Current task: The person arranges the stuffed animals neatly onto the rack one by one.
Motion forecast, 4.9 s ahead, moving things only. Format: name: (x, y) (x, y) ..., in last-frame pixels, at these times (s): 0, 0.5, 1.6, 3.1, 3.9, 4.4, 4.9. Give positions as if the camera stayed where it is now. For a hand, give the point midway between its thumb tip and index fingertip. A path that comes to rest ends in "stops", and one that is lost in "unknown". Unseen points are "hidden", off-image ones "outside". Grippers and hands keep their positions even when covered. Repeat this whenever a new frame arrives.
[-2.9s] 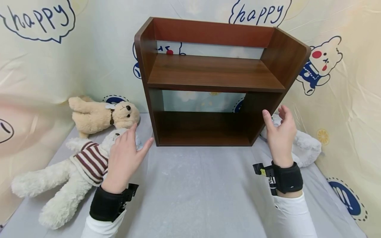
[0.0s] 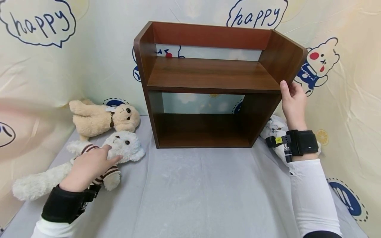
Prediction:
left hand: (110, 154) (106, 149) (101, 144) (101, 157) stops

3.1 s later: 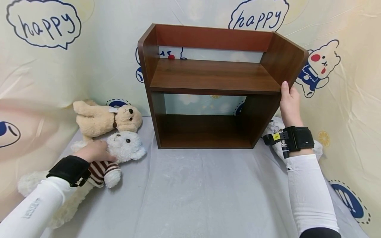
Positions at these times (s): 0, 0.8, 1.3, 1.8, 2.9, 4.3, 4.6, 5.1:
white teddy bear in striped sweater: (98, 168) (98, 168) (98, 168) (99, 168) (97, 165) (105, 161) (107, 160) (117, 161)
left hand: (104, 157) (105, 157) (106, 158) (106, 158) (103, 149) (115, 132) (116, 132) (125, 133)

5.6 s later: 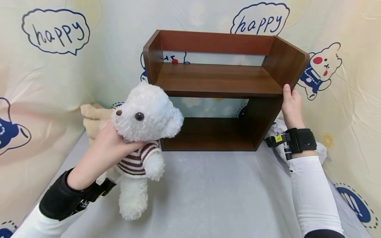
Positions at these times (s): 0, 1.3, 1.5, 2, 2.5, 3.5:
white teddy bear in striped sweater: (136, 157) (161, 131) (166, 123) (175, 100) (181, 81) (195, 47)
left hand: (139, 128) (158, 101) (163, 91) (167, 65) (172, 43) outside

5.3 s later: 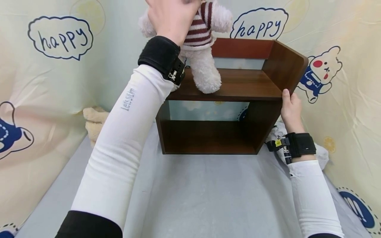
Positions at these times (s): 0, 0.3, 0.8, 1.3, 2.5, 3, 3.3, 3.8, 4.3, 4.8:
white teddy bear in striped sweater: hidden (192, 35) (191, 43) (192, 49) (189, 52) (189, 53) (188, 55) (183, 57) stops

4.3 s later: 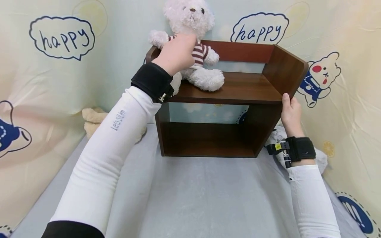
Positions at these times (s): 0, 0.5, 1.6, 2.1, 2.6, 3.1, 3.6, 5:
left hand: (186, 52) (190, 71) (182, 103) (173, 118) (161, 127) (150, 129) (141, 125) (125, 109)

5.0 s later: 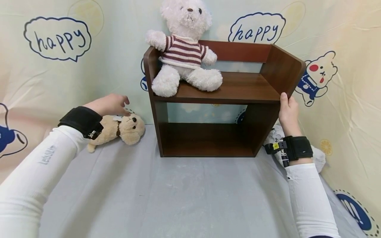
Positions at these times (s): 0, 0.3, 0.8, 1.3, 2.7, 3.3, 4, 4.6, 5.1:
tan plush puppy: (113, 129) (113, 129) (113, 129) (113, 129) (111, 128) (111, 128) (110, 129) (108, 128) (105, 125)
left hand: (123, 110) (121, 111) (117, 113) (116, 114) (114, 123) (113, 125) (113, 127) (112, 127) (111, 122)

